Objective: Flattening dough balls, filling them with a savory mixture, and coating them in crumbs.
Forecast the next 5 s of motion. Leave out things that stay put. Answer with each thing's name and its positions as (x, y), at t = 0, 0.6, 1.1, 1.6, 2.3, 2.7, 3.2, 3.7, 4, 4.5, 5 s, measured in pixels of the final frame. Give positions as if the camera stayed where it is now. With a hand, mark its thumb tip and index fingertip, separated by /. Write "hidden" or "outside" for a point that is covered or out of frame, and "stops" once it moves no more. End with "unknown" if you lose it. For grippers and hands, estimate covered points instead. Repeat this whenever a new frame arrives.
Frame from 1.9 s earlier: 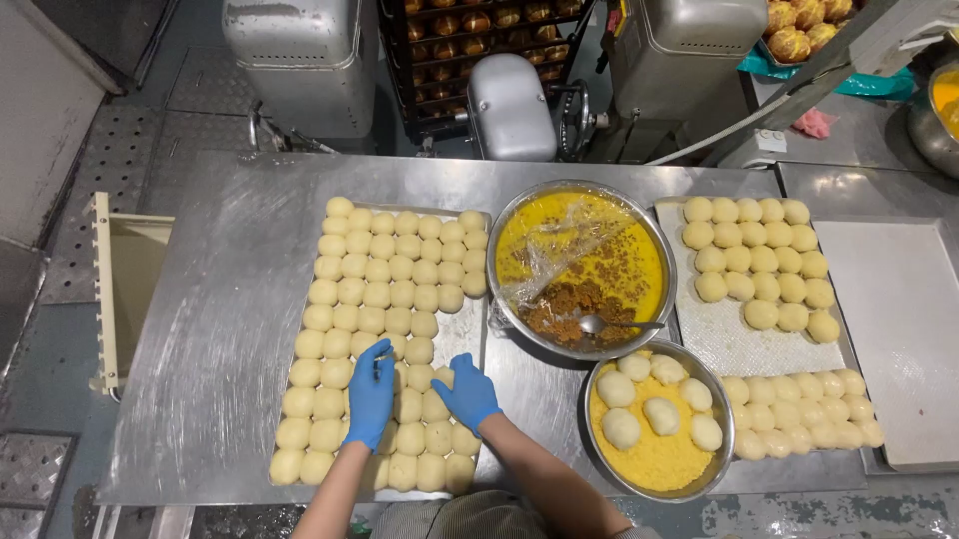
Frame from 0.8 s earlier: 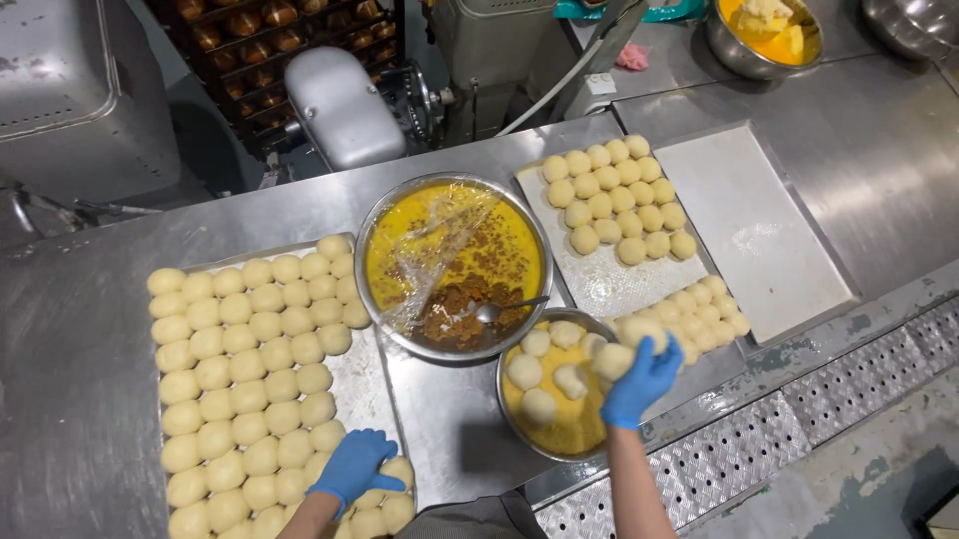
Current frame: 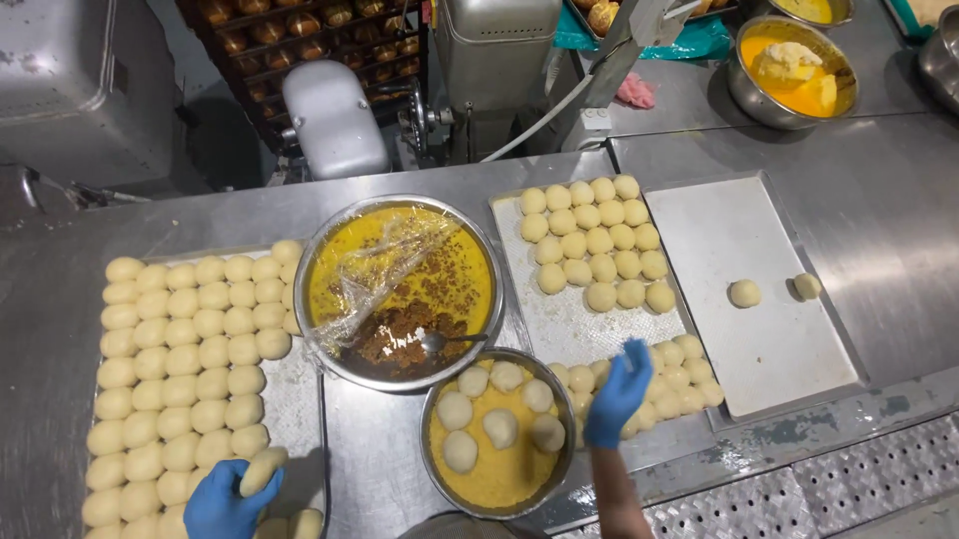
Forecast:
clump of dough balls: (262, 472) (493, 383) (459, 391) (805, 362) (748, 371) stops
pair of dough balls: hidden hidden hidden (854, 361) (680, 387) (448, 445) (369, 460) (802, 321) (742, 323) stops
clump of dough balls: hidden hidden hidden hidden hidden hidden hidden hidden (295, 509) (266, 476) (410, 425)
left hand: (284, 469)/(259, 471) (495, 390)/(480, 373) (434, 376)/(441, 362) (487, 376)/(471, 322) (308, 526)/(292, 493) outside/(294, 528) (326, 459)/(313, 424) (292, 503)/(305, 477) (309, 533)/(301, 504) (279, 476)/(266, 477) (289, 524)/(291, 489)
right hand: (616, 360)/(639, 346) (516, 407)/(525, 365) (489, 432)/(515, 378) (804, 374)/(870, 376) (701, 371)/(697, 359) (452, 413)/(447, 389) (375, 465)/(378, 424) (790, 334)/(820, 347) (688, 335)/(716, 329) (403, 436)/(402, 416) (391, 446)/(404, 400)

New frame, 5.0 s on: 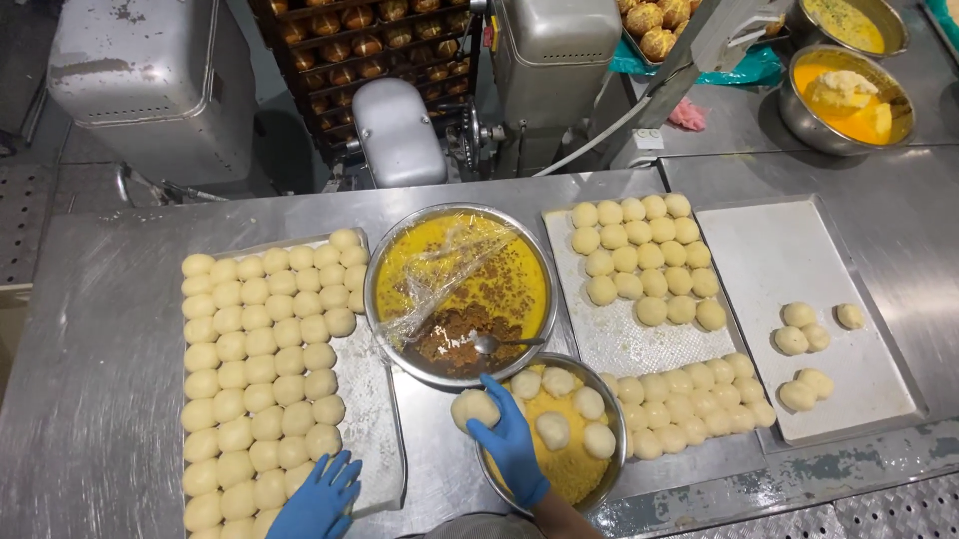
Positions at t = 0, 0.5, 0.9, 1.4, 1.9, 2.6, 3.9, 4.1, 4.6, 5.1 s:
clump of dough balls: (475, 410) (509, 397) (920, 387) (777, 330) stops
pair of dough balls: hidden hidden hidden hidden (334, 402) (420, 366) (747, 274) stops
clump of dough balls: hidden hidden hidden hidden hidden (324, 432) (578, 374) (844, 314) (786, 293) (786, 293)
left hand: (364, 493)/(365, 462) (433, 424)/(433, 401) (499, 404)/(485, 364) (316, 457)/(302, 444) (313, 491)/(278, 464) (326, 455)/(310, 407) (473, 385)/(448, 335) (405, 412)/(387, 377) (355, 505)/(345, 467) (350, 509)/(340, 485)
right hand: (471, 422)/(481, 381) (514, 409)/(516, 380) (921, 389)/(952, 388) (692, 340)/(712, 330) (316, 404)/(333, 384) (403, 372)/(431, 355) (573, 375)/(611, 349) (851, 307)/(888, 306) (587, 336)/(599, 314) (461, 425)/(457, 404)

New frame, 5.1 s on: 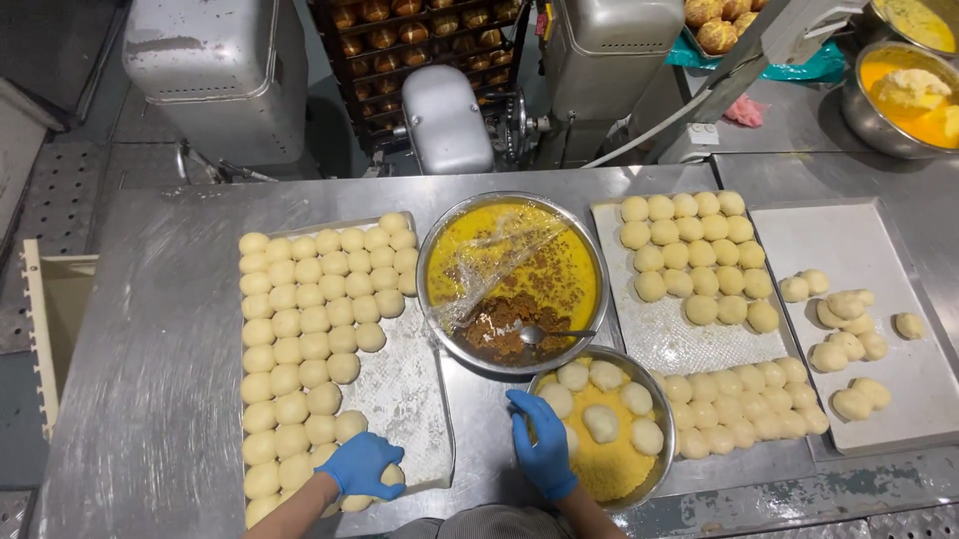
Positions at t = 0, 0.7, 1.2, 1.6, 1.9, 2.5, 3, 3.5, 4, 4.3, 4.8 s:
clump of dough balls: (387, 476) (485, 390) (437, 359) (726, 375) (936, 357) (864, 361) (872, 348) hidden hidden hidden hidden
round dough ball: hidden hidden hidden hidden (442, 424) (442, 424) (442, 424) (435, 414) (651, 363) (940, 335) hidden
round dough ball: hidden hidden hidden hidden hidden hidden (338, 413) (394, 452) (630, 390) (900, 350) hidden
clump of dough balls: hidden hidden hidden hidden hidden hidden hidden hidden hidden (390, 460) (369, 412)
left hand: (400, 491)/(390, 467) (469, 387)/(463, 385) (425, 352)/(418, 346) (480, 371)/(452, 338) (404, 414)/(382, 383) (398, 408)/(372, 404) (349, 406)/(329, 403) (410, 457)/(376, 434) (405, 476)/(399, 447) (401, 496)/(397, 446) (347, 409)/(346, 415)
right hand: (518, 416)/(516, 395) (484, 426)/(495, 370) (466, 433)/(469, 382) (727, 375)/(743, 368) (927, 362)/(950, 364) (871, 362)/(877, 370) (756, 332)/(776, 318) (428, 427)/(429, 408) (675, 365)/(680, 356) (953, 331)/(958, 328) (753, 365)/(756, 353)

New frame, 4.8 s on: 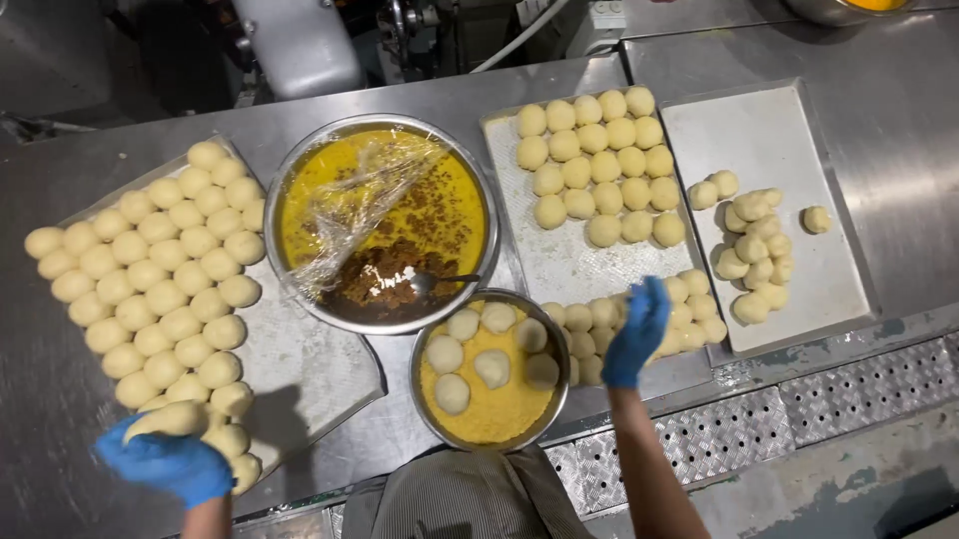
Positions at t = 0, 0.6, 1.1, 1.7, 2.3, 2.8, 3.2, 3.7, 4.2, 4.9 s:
clump of dough balls: (180, 427) (940, 305) (773, 308) hidden hidden hidden hidden hidden hidden hidden
clump of dough balls: hidden hidden (205, 494) (171, 512) outside (671, 282) (718, 196) (673, 220) hidden hidden
pair of dough balls: hidden hidden hidden hidden hidden (198, 453) (197, 460) (253, 433) (788, 181) hidden
left hand: (168, 419)/(181, 420) (396, 374)/(393, 331) (283, 419)/(285, 407) (179, 512)/(142, 505) (186, 527)/(167, 517) (248, 448)/(178, 455) (238, 448)/(179, 450) (268, 440)/(259, 416) (346, 402)/(347, 363) (218, 433)/(167, 431)
right hand: (635, 298)/(642, 283) (929, 307)/outside (630, 293)/(636, 283) (230, 463)/(238, 450) (184, 514)/(186, 508) (655, 302)/(679, 277) (704, 206)/(708, 209) (324, 455)/(313, 393) (785, 198)/(786, 179) (413, 385)/(404, 373)

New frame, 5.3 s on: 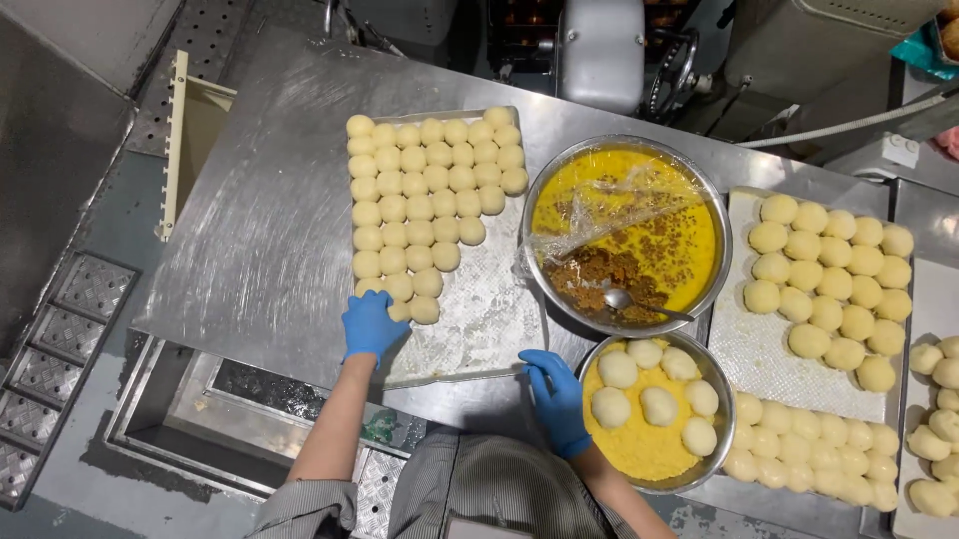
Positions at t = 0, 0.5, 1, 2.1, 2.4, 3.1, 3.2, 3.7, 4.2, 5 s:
large baking tray of dough balls: (447, 247) (447, 247) (447, 247) (447, 247) (447, 247) (447, 247) (447, 247) (424, 247) (438, 257) (438, 257)
pair of dough balls: (384, 310) (384, 317) (567, 368) hidden hidden hidden hidden hidden hidden hidden
pair of dough balls: hidden hidden (420, 303) (431, 284) (502, 307) (648, 370) (745, 379) outside hidden hidden
pair of dough balls: hidden hidden hidden hidden (382, 288) (382, 288) (382, 288) (382, 288) (370, 285) (417, 311)
left hand: (404, 321)/(387, 306) (401, 335)/(387, 316) (507, 342)/(495, 328) (441, 287)/(424, 286) (497, 302)/(485, 293) (503, 356)/(503, 340) (501, 371)/(502, 355) (466, 388)/(479, 371) (394, 310)/(365, 293) (440, 323)/(411, 318)
right hand: (534, 369)/(527, 355) (513, 362)/(503, 351) (565, 366)/(560, 331) (879, 433)/(888, 429) (741, 394)/(741, 381) (659, 360)/(655, 341) (756, 377)/(762, 357) outside (734, 374)/(742, 361) (548, 379)/(558, 347)

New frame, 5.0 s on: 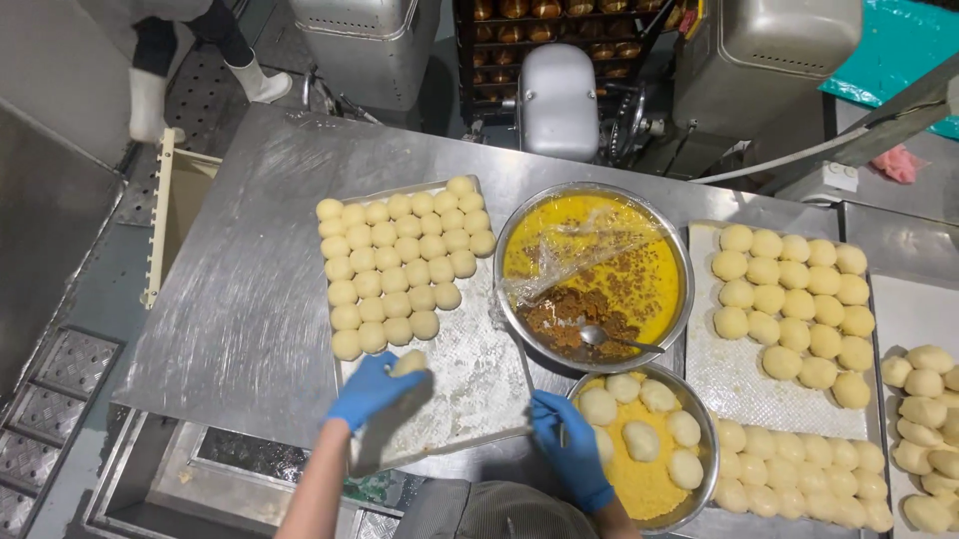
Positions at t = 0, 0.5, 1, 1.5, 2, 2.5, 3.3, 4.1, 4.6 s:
large baking tray of dough balls: (426, 322) (426, 322) (426, 322) (426, 322) (426, 322) (437, 316) (415, 322) (389, 331) (389, 331)
pair of dough balls: (406, 364) (812, 423) outside hidden hidden hidden hidden hidden hidden
clump of dough balls: hidden (437, 298) (414, 310) (400, 303) outside outside hidden hidden hidden
round dough ball: hidden hidden hidden (440, 298) (440, 298) (440, 298) (440, 298) (428, 342) (426, 409)
left hand: (427, 375)/(400, 372) (438, 333)/(437, 307) (416, 321)/(419, 310) (408, 322)/(399, 296) (576, 387)/(573, 370) (533, 410)/(521, 427) (450, 417)/(442, 431) (429, 340)/(428, 342) (428, 418)/(417, 400)
right hand: (534, 422)/(541, 390) (830, 445)/(840, 420) outside (754, 437)/(761, 418) outside outside (723, 448)/(734, 431) (578, 461)/(580, 440) (455, 460)/(451, 412)

